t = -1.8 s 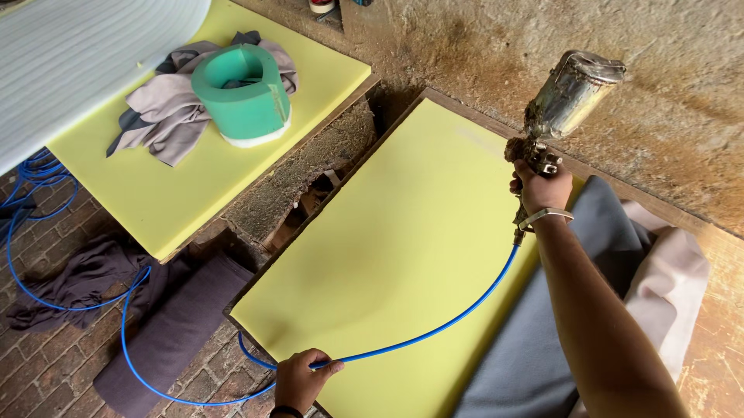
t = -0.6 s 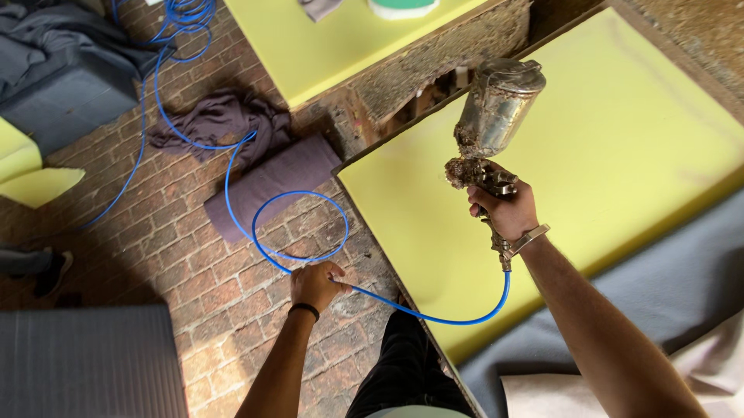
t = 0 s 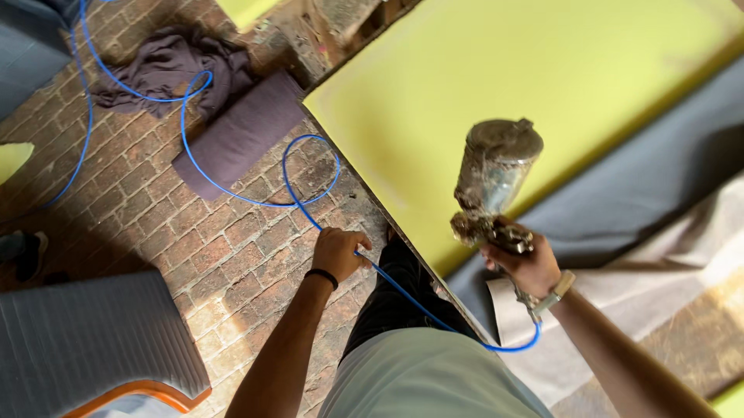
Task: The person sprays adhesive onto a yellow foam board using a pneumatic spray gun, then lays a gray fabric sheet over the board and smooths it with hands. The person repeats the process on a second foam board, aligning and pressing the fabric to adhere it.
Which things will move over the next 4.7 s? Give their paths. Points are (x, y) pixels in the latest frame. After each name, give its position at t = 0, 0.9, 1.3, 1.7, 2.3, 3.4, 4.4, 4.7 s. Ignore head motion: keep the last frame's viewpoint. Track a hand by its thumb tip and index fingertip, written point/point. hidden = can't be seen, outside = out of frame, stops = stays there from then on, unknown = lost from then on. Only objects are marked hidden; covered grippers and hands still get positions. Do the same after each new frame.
metal spray gun: (486, 209) outside outside (549, 93) (565, 193) (742, 124) (710, 169) (630, 173)
blue air hose: (341, 243) (400, 207) (381, 187) (355, 197) (371, 224) (388, 198) (385, 201) (374, 212)
left hand: (370, 267)/(366, 250) (429, 220)/(428, 207) (411, 198)/(407, 186) (379, 210)/(381, 197) (396, 246)/(396, 231) (421, 217)/(416, 203) (412, 224)/(411, 206) (399, 233)/(399, 217)
right hand: (489, 249)/(491, 220) outside (719, 38)/(742, 20) (531, 136)/(540, 113) (552, 231)/(558, 204) (685, 157)/(721, 138) (653, 204)/(672, 182) (596, 208)/(606, 187)

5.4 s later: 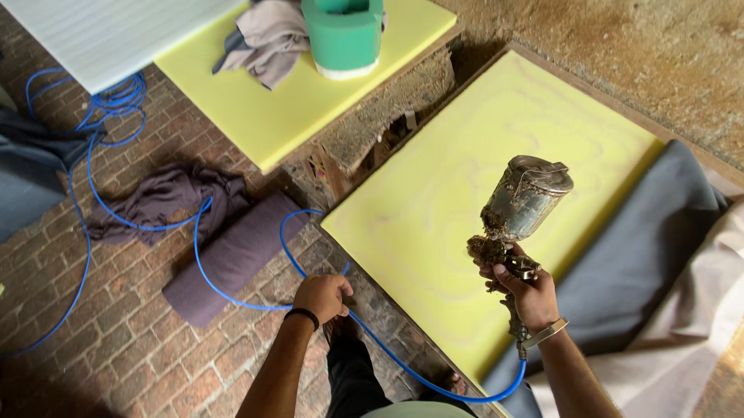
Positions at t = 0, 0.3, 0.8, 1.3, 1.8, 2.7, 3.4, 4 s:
metal spray gun: (503, 235) (429, 161) (363, 90) (363, 97) (363, 100) stops
blue air hose: (325, 296) (245, 255) (290, 201) (284, 207) (289, 197) (268, 212) stops
gray fabric sheet with pale backing: (657, 308) (657, 308) (657, 308) (657, 308) (657, 308) (657, 308) (657, 308) (648, 360)
left hand: (345, 313)/(345, 293) (271, 249)/(267, 240) (302, 205)/(302, 200) (296, 197)/(297, 195) (300, 192)/(303, 191) (337, 194)/(340, 194) (464, 352)/(467, 350) (571, 394)/(561, 409)
right hand: (499, 265)/(510, 242) (415, 191)/(443, 174) (351, 114)/(380, 105) (350, 123)/(381, 117) (350, 126)/(385, 117) (355, 203)/(376, 198) (527, 414)/outside outside

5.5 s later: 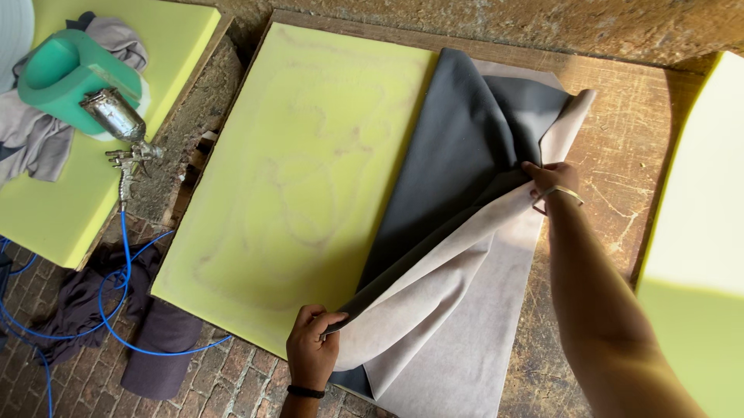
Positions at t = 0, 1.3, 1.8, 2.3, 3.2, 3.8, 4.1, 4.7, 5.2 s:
gray fabric sheet with pale backing: (471, 226) (320, 257) (354, 239) (365, 238) (374, 240) (415, 251) (417, 252) (413, 246) (421, 215)
left hand: (335, 321)/(340, 314) (102, 268)/(91, 266) (170, 269)/(163, 269) (184, 272)/(175, 268) (252, 217)/(241, 188) (311, 204)/(321, 186) (313, 165)/(317, 154) (321, 134)/(316, 138) (320, 127)/(317, 113)
right hand: (519, 160)/(530, 173) (369, 15)/(358, 45) unknown

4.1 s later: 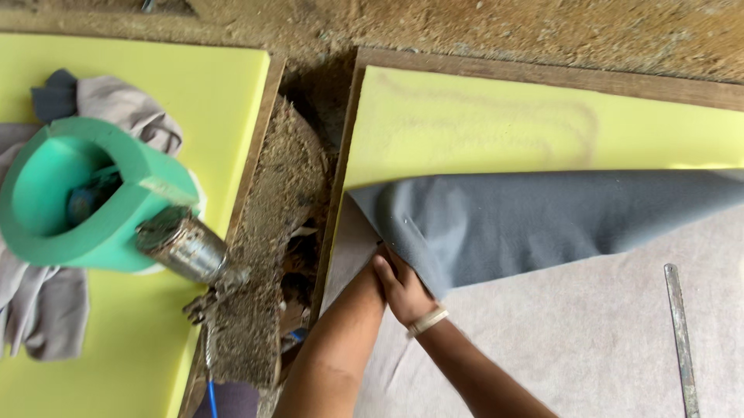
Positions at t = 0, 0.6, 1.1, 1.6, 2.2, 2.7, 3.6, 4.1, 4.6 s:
gray fabric sheet with pale backing: (546, 308) (512, 296) (508, 258) (484, 232) (497, 268) stops
left hand: (430, 235)/(426, 219) (432, 195)/(418, 198) (435, 187)/(417, 168) (426, 151)/(401, 141) (401, 89)/(371, 64) (417, 102)/(409, 72) (464, 190)/(451, 149) (409, 148)/(386, 113) (391, 317)/(378, 272)
right hand: (380, 265)/(392, 247) (529, 222)/(564, 195) (539, 146)/(565, 114) (536, 123)/(558, 92) (424, 111)/(434, 79) (423, 116)/(428, 85) (563, 117)/(588, 88) (384, 331)/(383, 290) outside

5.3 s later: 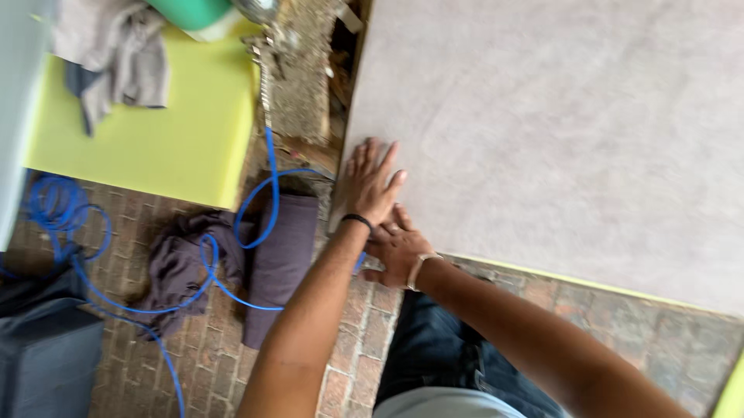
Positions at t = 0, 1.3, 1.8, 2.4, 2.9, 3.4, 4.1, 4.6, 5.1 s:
gray fabric sheet with pale backing: (546, 128) (546, 128) (546, 128) (546, 128) (546, 128) (546, 128) (557, 64) (550, 24) (522, 53)
flat metal blade: hidden outside outside outside outside (718, 76) (478, 108) (477, 114) hidden
left hand: (391, 172)/(377, 140) outside outside outside (640, 206)/(644, 153) (645, 195)/(628, 156) (469, 164)/(446, 155) (417, 174)/(416, 169) (322, 114)/(318, 109)
right hand: (366, 276)/(361, 244) outside outside (652, 15)/outside (686, 225)/(736, 190) (688, 163)/(700, 146) outside (609, 113)/(615, 98) (410, 132)/(410, 122)

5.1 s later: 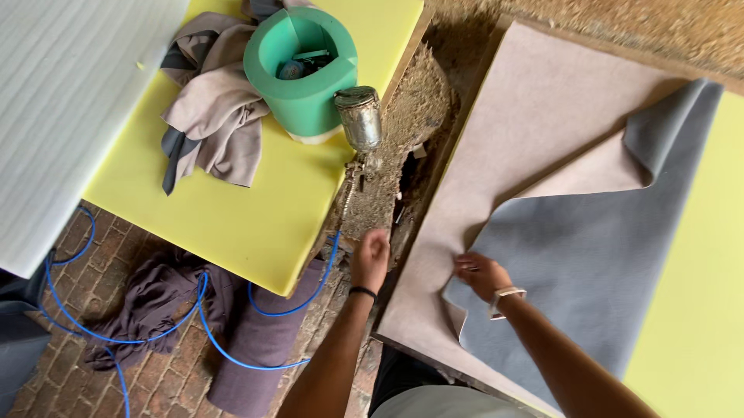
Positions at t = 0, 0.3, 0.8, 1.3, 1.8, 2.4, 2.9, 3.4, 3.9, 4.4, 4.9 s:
metal spray gun: (363, 149) (364, 155) (414, 164) (628, 244) outside outside outside outside outside outside outside
blue air hose: (285, 312) (285, 312) (360, 315) (483, 362) outside outside outside outside outside outside outside
left hand: (386, 237)/(382, 230) (365, 194)/(347, 192) (411, 214)/(403, 212) (585, 312)/(582, 266) (590, 363)/(594, 283) (580, 365)/(580, 282) (562, 353)/(568, 280) (575, 362)/(576, 282) (584, 369)/(591, 289) (571, 367)/(572, 308) (553, 378)/(557, 325)
right hand: (454, 270)/(454, 258) (464, 279)/(462, 274) (436, 247)/(461, 221) (564, 261)/(617, 236) outside outside outside outside outside outside outside

